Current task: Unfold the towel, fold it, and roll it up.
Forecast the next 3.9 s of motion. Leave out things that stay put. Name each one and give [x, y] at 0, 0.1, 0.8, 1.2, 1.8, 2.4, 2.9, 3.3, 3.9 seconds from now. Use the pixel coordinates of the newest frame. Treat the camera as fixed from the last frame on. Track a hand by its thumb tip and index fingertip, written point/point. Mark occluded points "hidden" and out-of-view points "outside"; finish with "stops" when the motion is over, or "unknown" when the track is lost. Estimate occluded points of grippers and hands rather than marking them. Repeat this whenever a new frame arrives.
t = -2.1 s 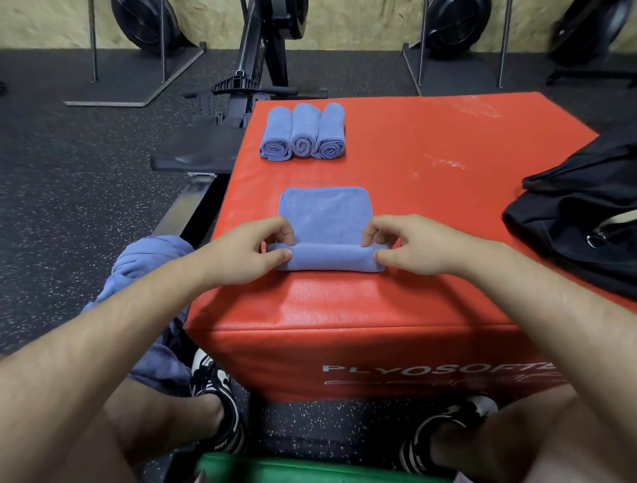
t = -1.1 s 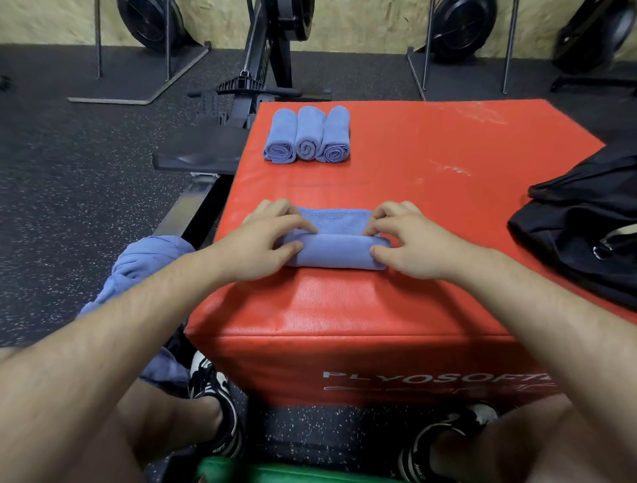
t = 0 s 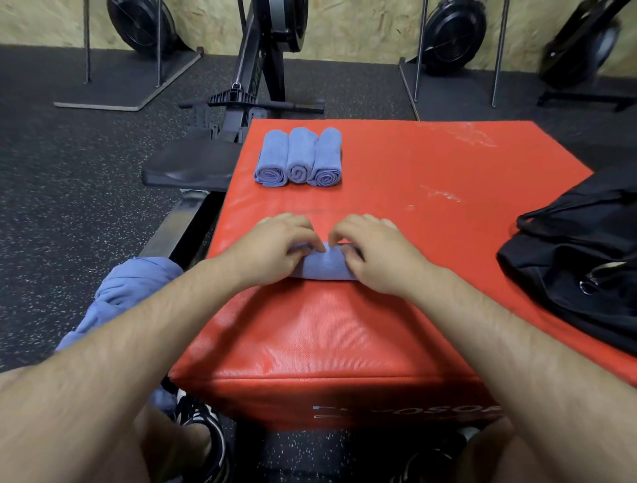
blue towel: [324, 263] [324, 261] [324, 192] [319, 178] [328, 159] [340, 162] [344, 158] [360, 130] [350, 146]
left hand: [306, 250]/[324, 250] [314, 252]/[321, 245] [303, 210]/[308, 175] [299, 193]/[297, 155] [327, 178]/[317, 143] [337, 181]/[344, 162] [347, 169]/[338, 143] [347, 129]/[337, 121] [316, 169]/[307, 148]
right hand: [346, 253]/[332, 245] [333, 261]/[329, 247] [345, 208]/[347, 179] [338, 194]/[341, 165] [345, 184]/[342, 164] [337, 190]/[349, 157] [350, 183]/[352, 152] [367, 147]/[367, 124] [346, 154]/[357, 151]

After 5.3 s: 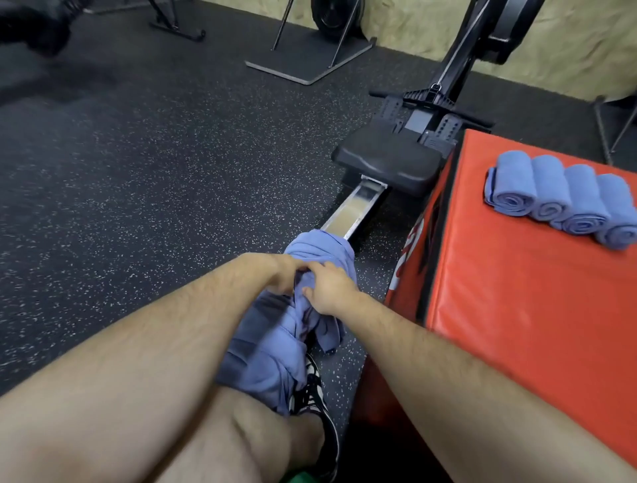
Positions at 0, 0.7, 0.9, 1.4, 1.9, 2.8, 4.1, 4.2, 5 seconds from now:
blue towel with Yoga Fitness logo: [314, 304] [315, 304] [275, 336] [293, 313] [358, 249] outside outside outside outside
left hand: [290, 289]/[306, 270] [288, 281]/[287, 274] [251, 308]/[260, 309] [275, 297]/[273, 285] [366, 167]/[346, 153] [588, 120]/[592, 120] outside outside outside
right hand: [304, 288]/[308, 266] [319, 271]/[318, 269] [260, 327]/[271, 321] [301, 262]/[304, 278] [399, 170]/[396, 177] outside outside outside outside

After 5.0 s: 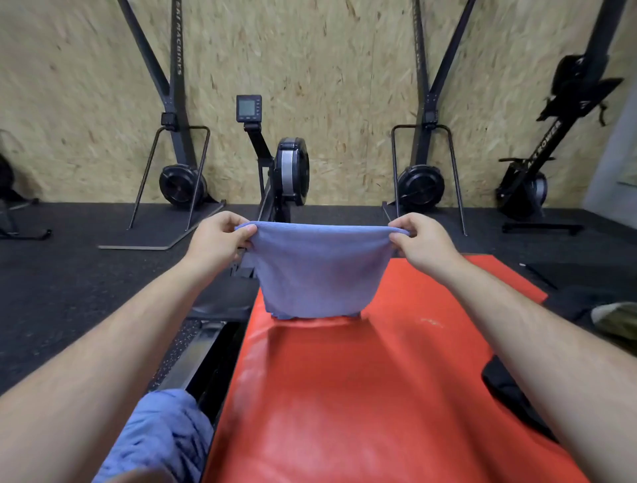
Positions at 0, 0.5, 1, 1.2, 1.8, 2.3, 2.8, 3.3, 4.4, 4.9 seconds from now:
blue towel with Yoga Fitness logo: [318, 271] [321, 361] [323, 377] [324, 389] [321, 406] [326, 430] [327, 434] [326, 419] [321, 398] [322, 411]
left hand: [251, 228]/[249, 231] [257, 350]/[254, 357] [258, 363]/[255, 391] [271, 378]/[264, 390] [299, 422]/[295, 393] [284, 381]/[285, 368] [283, 371]/[277, 362] [273, 345]/[270, 346] [261, 332]/[262, 328] [238, 352]/[233, 352]
right hand: [394, 237]/[389, 233] [391, 356]/[391, 362] [396, 375]/[406, 403] [383, 392]/[386, 398] [348, 428]/[355, 392] [356, 382]/[354, 384] [364, 370]/[368, 361] [368, 339]/[372, 340] [380, 331]/[375, 327] [406, 356]/[402, 355]

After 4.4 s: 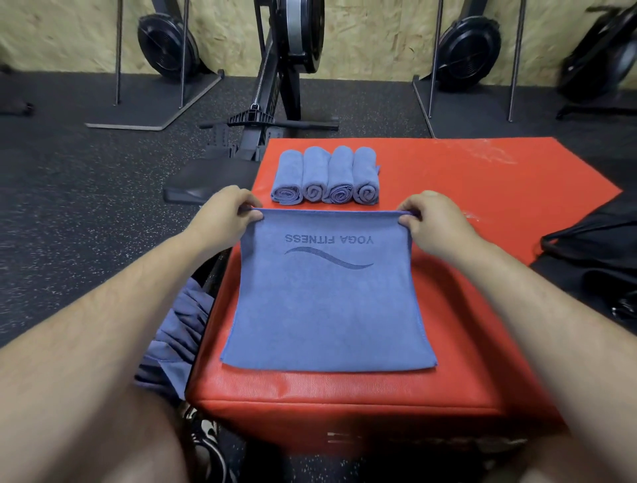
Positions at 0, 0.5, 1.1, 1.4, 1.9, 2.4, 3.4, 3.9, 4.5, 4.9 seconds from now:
blue towel with Yoga Fitness logo: [327, 289] [327, 310] [323, 180] [329, 174] [338, 289] [338, 305] [337, 275] stops
left hand: [257, 214]/[258, 210] [212, 235]/[206, 234] [181, 88]/[184, 90] [212, 155]/[214, 154] [242, 301]/[245, 301] [249, 274]/[248, 276] [269, 236]/[267, 240] [339, 269]/[341, 246] [298, 266]/[287, 240] [302, 257]/[301, 233]
right hand: [404, 219]/[399, 214] [451, 250]/[445, 248] [483, 77]/[466, 79] [474, 146]/[462, 145] [450, 311]/[444, 298] [447, 291]/[431, 292] [408, 246]/[398, 245] [343, 268]/[341, 242] [390, 266]/[397, 244] [368, 266]/[375, 244]

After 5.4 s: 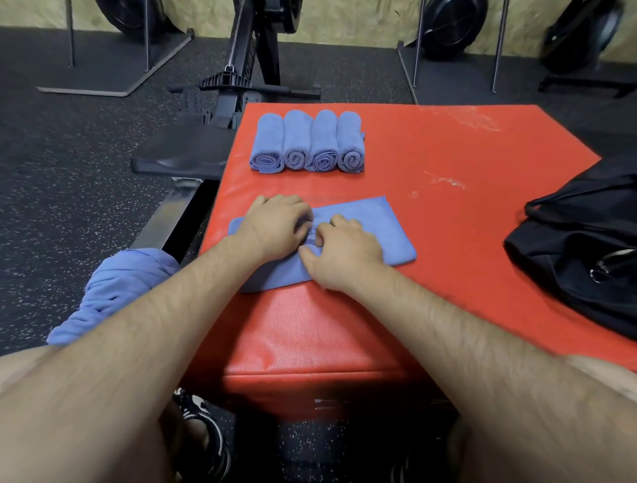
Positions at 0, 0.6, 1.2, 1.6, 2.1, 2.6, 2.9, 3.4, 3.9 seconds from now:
blue towel with Yoga Fitness logo: [321, 242] [333, 257] [331, 266] [331, 265] [331, 265] [328, 259] [328, 258] [333, 262] [334, 256]
left hand: [307, 225]/[309, 221] [306, 263]/[297, 259] [303, 337]/[300, 321] [299, 342]/[297, 315] [287, 307]/[292, 301] [284, 294]/[299, 298] [295, 314]/[297, 298] [288, 283]/[300, 281] [299, 296]/[300, 269]
right hand: [305, 244]/[321, 240] [353, 248]/[340, 234] [372, 344]/[365, 321] [380, 342]/[365, 316] [381, 314]/[375, 308] [374, 298]/[362, 293] [374, 311]/[364, 301] [377, 289]/[365, 284] [374, 295]/[362, 281]

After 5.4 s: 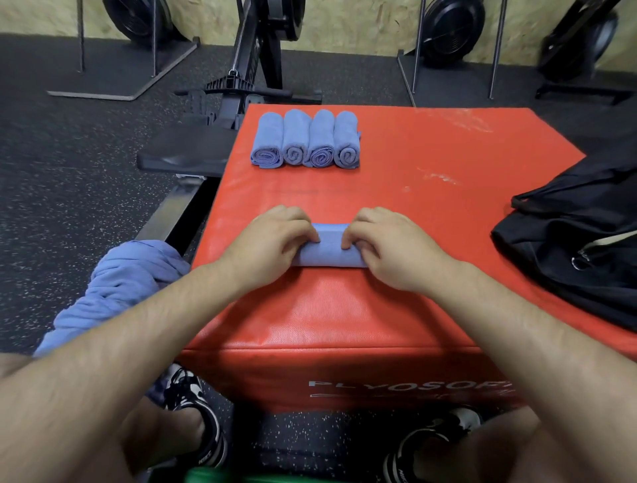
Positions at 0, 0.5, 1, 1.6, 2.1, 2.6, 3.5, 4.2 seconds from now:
blue towel with Yoga Fitness logo: [329, 247] [339, 219] [338, 202] [341, 133] [357, 120] [396, 106] [375, 123] [359, 125]
left hand: [302, 238]/[314, 239] [319, 218]/[332, 211] [325, 232]/[328, 196] [322, 164]/[306, 125] [351, 146]/[338, 130] [380, 128]/[376, 115] [353, 147]/[348, 134] [200, 202]/[205, 184]
right hand: [364, 246]/[346, 245] [353, 225]/[345, 205] [346, 229]/[345, 196] [361, 169]/[369, 143] [348, 175]/[361, 148] [392, 131]/[397, 122] [369, 138]/[384, 133] [202, 193]/[210, 186]

